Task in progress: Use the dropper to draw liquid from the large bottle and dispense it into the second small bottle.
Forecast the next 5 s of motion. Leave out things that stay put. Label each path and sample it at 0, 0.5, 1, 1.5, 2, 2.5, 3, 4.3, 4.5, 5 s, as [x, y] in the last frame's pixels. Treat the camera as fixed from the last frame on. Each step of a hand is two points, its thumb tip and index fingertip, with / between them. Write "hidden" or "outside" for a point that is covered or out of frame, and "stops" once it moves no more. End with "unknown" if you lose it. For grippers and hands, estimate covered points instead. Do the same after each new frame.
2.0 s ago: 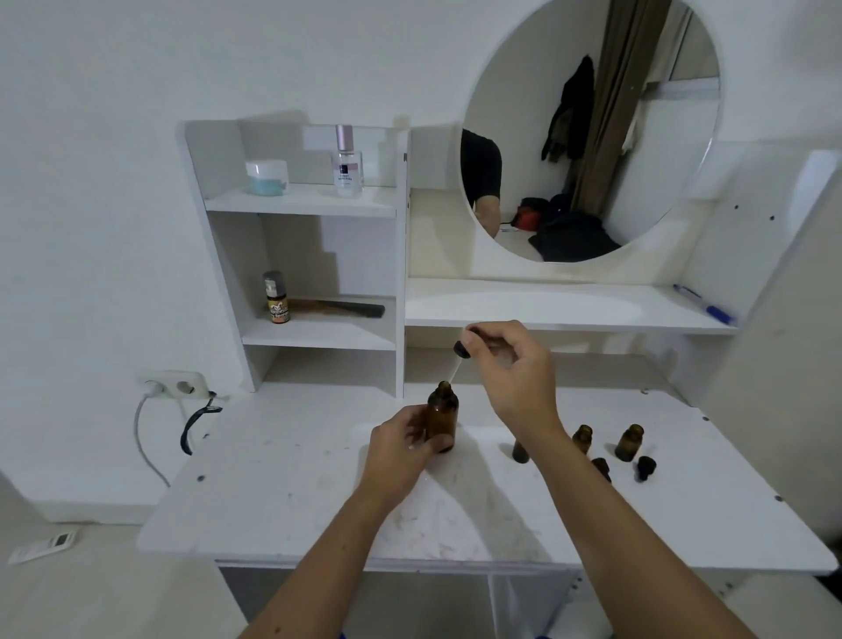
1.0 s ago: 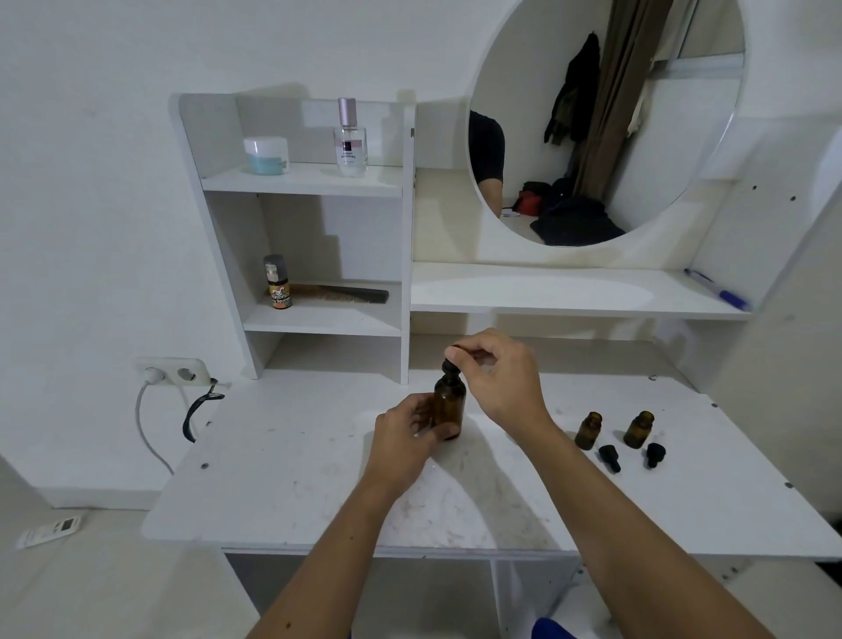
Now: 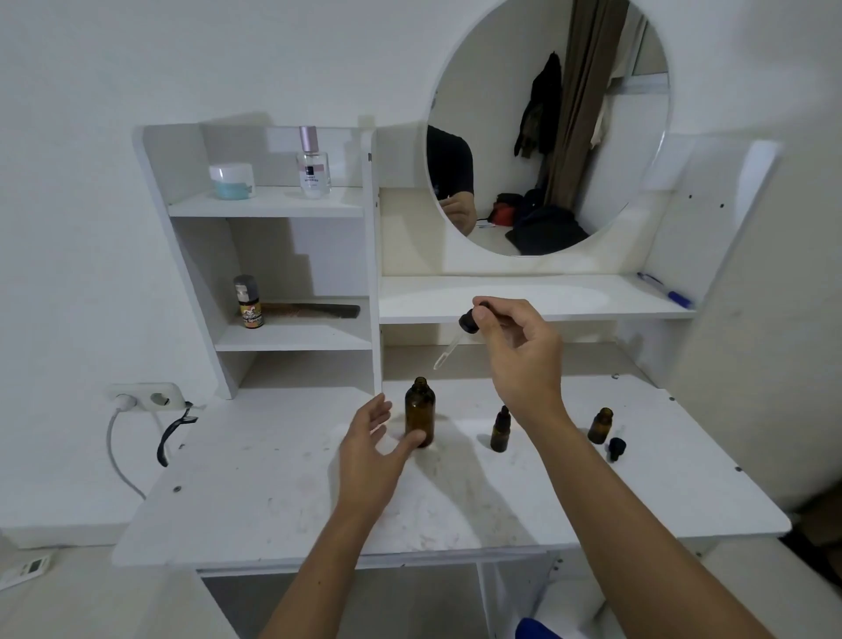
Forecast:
large black-capped glass dropper: [467, 324] [604, 362] [600, 379] [579, 389] [577, 388] [591, 366] [498, 335] [421, 374] [420, 373] [421, 367]
left hand: [422, 433]/[385, 397] [561, 480]/[536, 438] [564, 443]/[550, 414] [557, 436]/[560, 423] [553, 435]/[556, 421] [555, 454]/[538, 417] [417, 473]/[391, 435] [430, 432]/[414, 407] stops
right hand: [483, 312]/[479, 302] [621, 352]/[616, 343] [614, 371]/[610, 362] [585, 376]/[583, 384] [583, 376]/[578, 378] [604, 355]/[598, 347] [513, 326]/[509, 314] [426, 361]/[425, 369] [426, 359]/[424, 366] [426, 355]/[419, 353]

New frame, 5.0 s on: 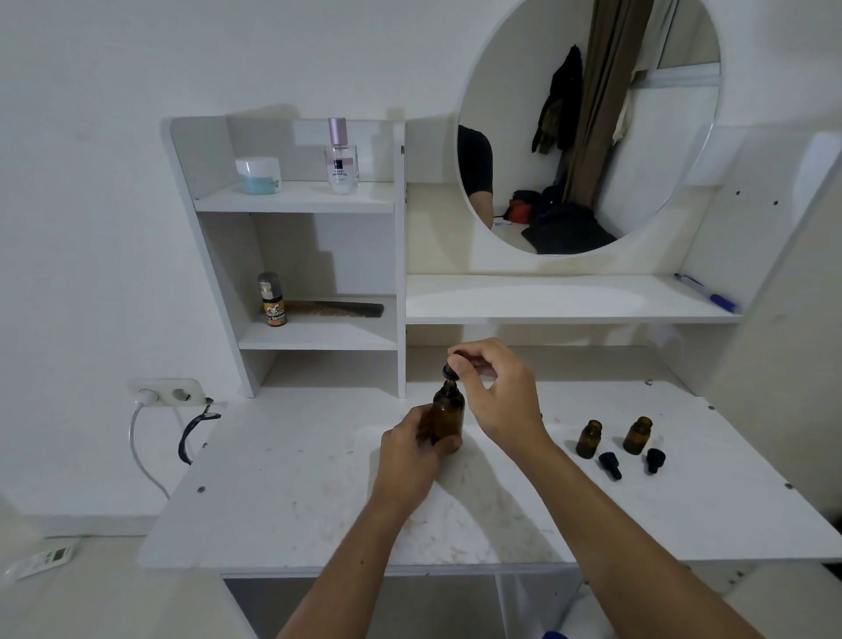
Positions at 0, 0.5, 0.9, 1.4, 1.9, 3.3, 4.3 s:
large black-capped glass dropper: [451, 370] [467, 344] [544, 323] [652, 369] [635, 386] [641, 373] [474, 336]
left hand: [459, 438]/[439, 410] [459, 438]/[438, 409] [456, 443]/[413, 406] [615, 495]/[571, 446] [598, 450]/[589, 428] [605, 471]/[570, 427] [460, 437]/[440, 411]
right hand: [457, 358]/[450, 356] [477, 332]/[470, 322] [561, 311]/[556, 300] [668, 359]/[664, 348] [648, 375]/[641, 369] [653, 363]/[650, 354] [484, 323]/[482, 313]

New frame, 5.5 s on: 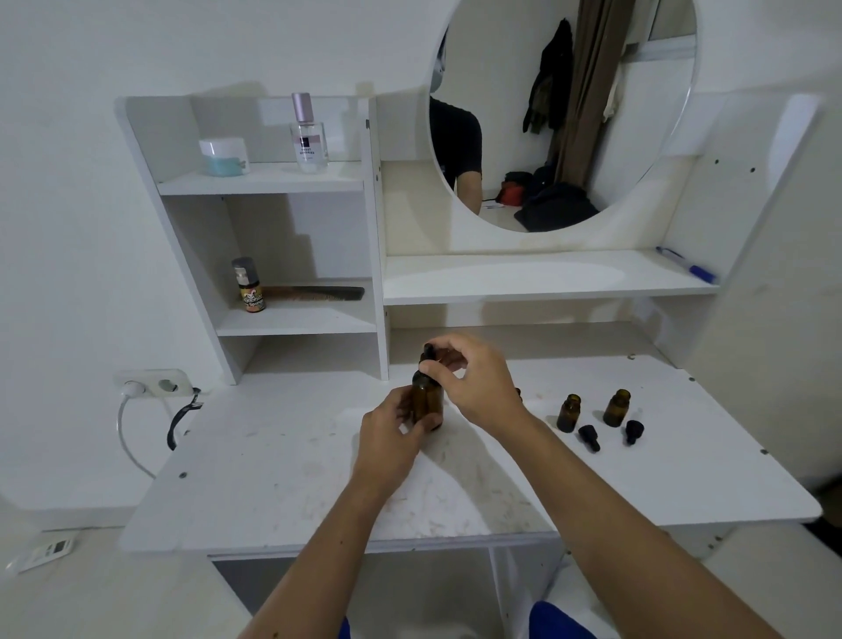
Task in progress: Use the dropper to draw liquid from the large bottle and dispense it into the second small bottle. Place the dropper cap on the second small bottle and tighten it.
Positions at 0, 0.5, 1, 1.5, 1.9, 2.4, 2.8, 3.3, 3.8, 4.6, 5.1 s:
small black dropper cap: [589, 437] [589, 437] [589, 437] [595, 435] [645, 401] [595, 385] [575, 398] stops
left hand: [438, 414]/[419, 388] [435, 412]/[393, 381] [561, 457]/[540, 422] [574, 419]/[557, 391] [569, 420]/[562, 400] [570, 419]/[572, 402] stops
right hand: [425, 364]/[427, 350] [513, 376]/[521, 352] [588, 433]/[602, 419] [596, 440]/[603, 443] [644, 408]/[643, 395] [609, 386]/[597, 372] [581, 395]/[573, 388] [566, 401]/[580, 393] [574, 403]/[569, 387] [581, 404]/[572, 392] [577, 405]/[573, 396]

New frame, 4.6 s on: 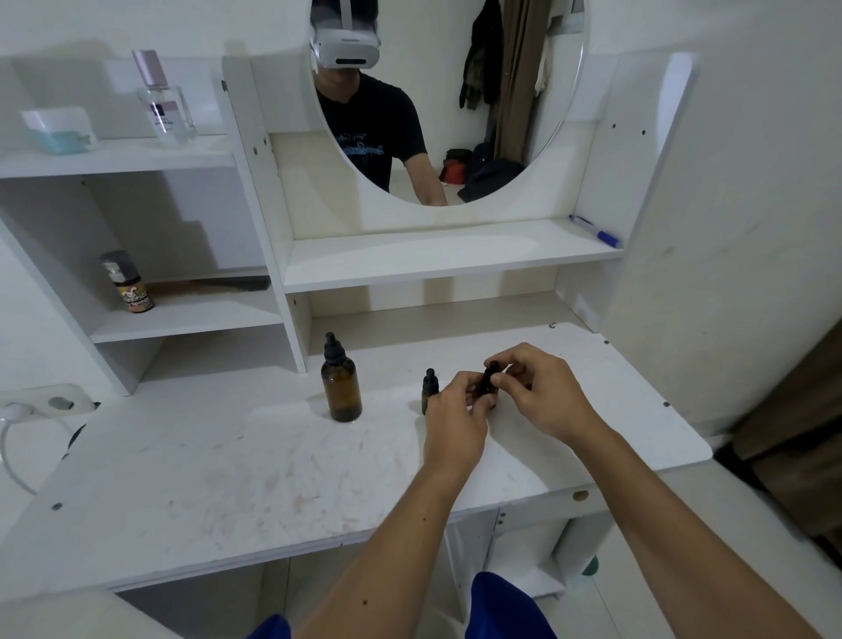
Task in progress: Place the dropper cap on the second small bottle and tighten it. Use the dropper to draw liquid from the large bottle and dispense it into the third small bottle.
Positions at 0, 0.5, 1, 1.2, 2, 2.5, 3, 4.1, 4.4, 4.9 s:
large black-capped glass dropper: [334, 349] [334, 349] [334, 349] [334, 349] [338, 349] [336, 349] [335, 327] [554, 304] [579, 318] [571, 322]
left hand: [485, 395]/[485, 381] [487, 394]/[491, 383] [485, 398]/[485, 377] [479, 431]/[463, 391] [359, 406]/[339, 382] [359, 405]/[338, 382] [359, 404]/[338, 378] [500, 453]/[463, 418] [564, 419]/[521, 373] [535, 380]/[535, 365]
right hand: [498, 377]/[488, 366] [495, 379]/[491, 370] [489, 383]/[491, 358] [498, 362]/[504, 334] [340, 342]/[334, 343] [338, 337]/[338, 344] [340, 314]/[333, 310] [571, 297]/[562, 288] [596, 311]/[589, 302] [586, 315]/[578, 309]

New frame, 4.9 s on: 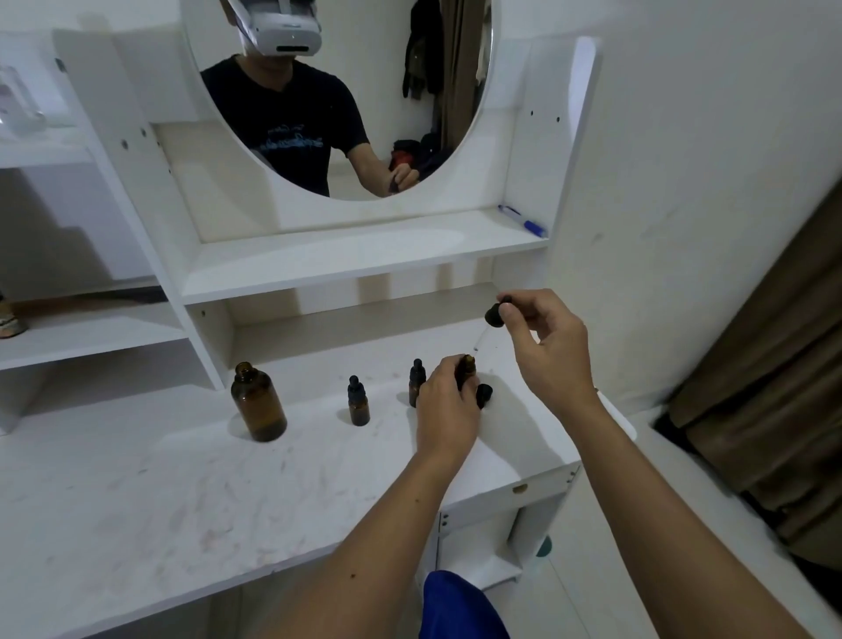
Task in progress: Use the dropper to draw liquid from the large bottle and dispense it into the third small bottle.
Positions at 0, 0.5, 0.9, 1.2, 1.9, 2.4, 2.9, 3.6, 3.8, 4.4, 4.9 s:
large black-capped glass dropper: [495, 316] [480, 333] [485, 324] [498, 300] [306, 287] [261, 298] [241, 336] [248, 346] [248, 345] [248, 317] [324, 280]
left hand: [468, 377]/[468, 361] [467, 380]/[470, 362] [467, 377]/[469, 362] [472, 383]/[457, 362] [253, 459]/[212, 426] [281, 421]/[254, 394] [282, 418]/[256, 395] [283, 418]/[259, 396] [283, 417]/[257, 394] [284, 417]/[255, 393] [279, 424]/[219, 391]
right hand: [508, 309]/[500, 302] [490, 324]/[484, 331] [496, 317]/[488, 315] [510, 292]/[505, 284] [310, 278]/[307, 266] [262, 287]/[260, 275] [231, 329]/[230, 325] [241, 333]/[243, 337] [241, 331]/[242, 333] [237, 303]/[243, 296] [324, 265]/[327, 259]

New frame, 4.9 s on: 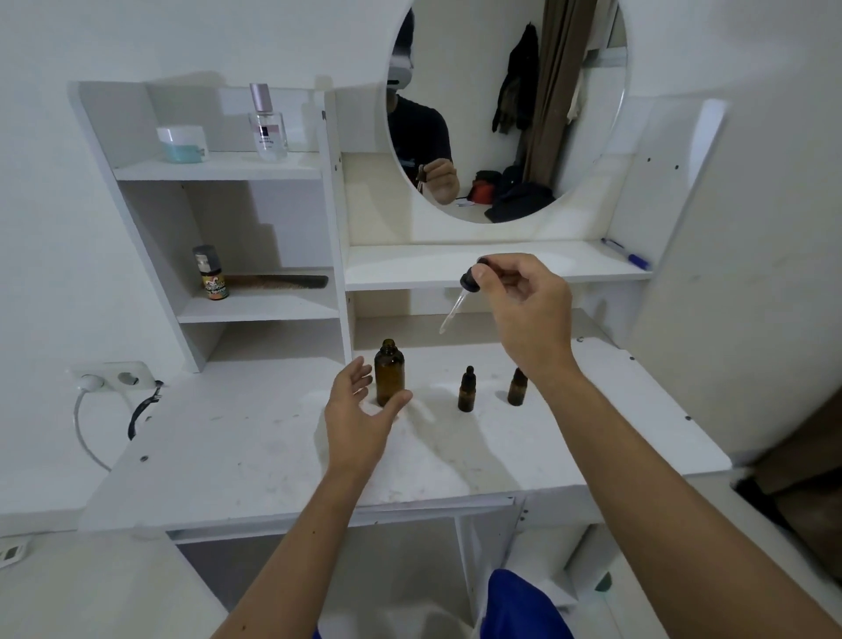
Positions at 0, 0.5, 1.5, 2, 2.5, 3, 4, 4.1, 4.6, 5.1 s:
large black-capped glass dropper: [470, 282] [581, 316] [602, 333] [589, 346] [598, 331] [544, 290] [420, 292] [419, 295] [392, 333] [394, 334]
left hand: [410, 394]/[364, 361] [462, 416]/[416, 395] [568, 387]/[562, 369] [565, 386]/[563, 371] [571, 390]/[553, 368] [464, 449]/[453, 413] [409, 398]/[386, 368] stops
right hand: [481, 269]/[482, 265] [596, 308]/[595, 304] [610, 325]/[611, 323] [599, 337]/[597, 342] [608, 323]/[606, 322] [561, 280]/[559, 274] [433, 280]/[430, 273] [431, 285]/[428, 277] [395, 323]/[391, 323] [401, 323]/[397, 325]

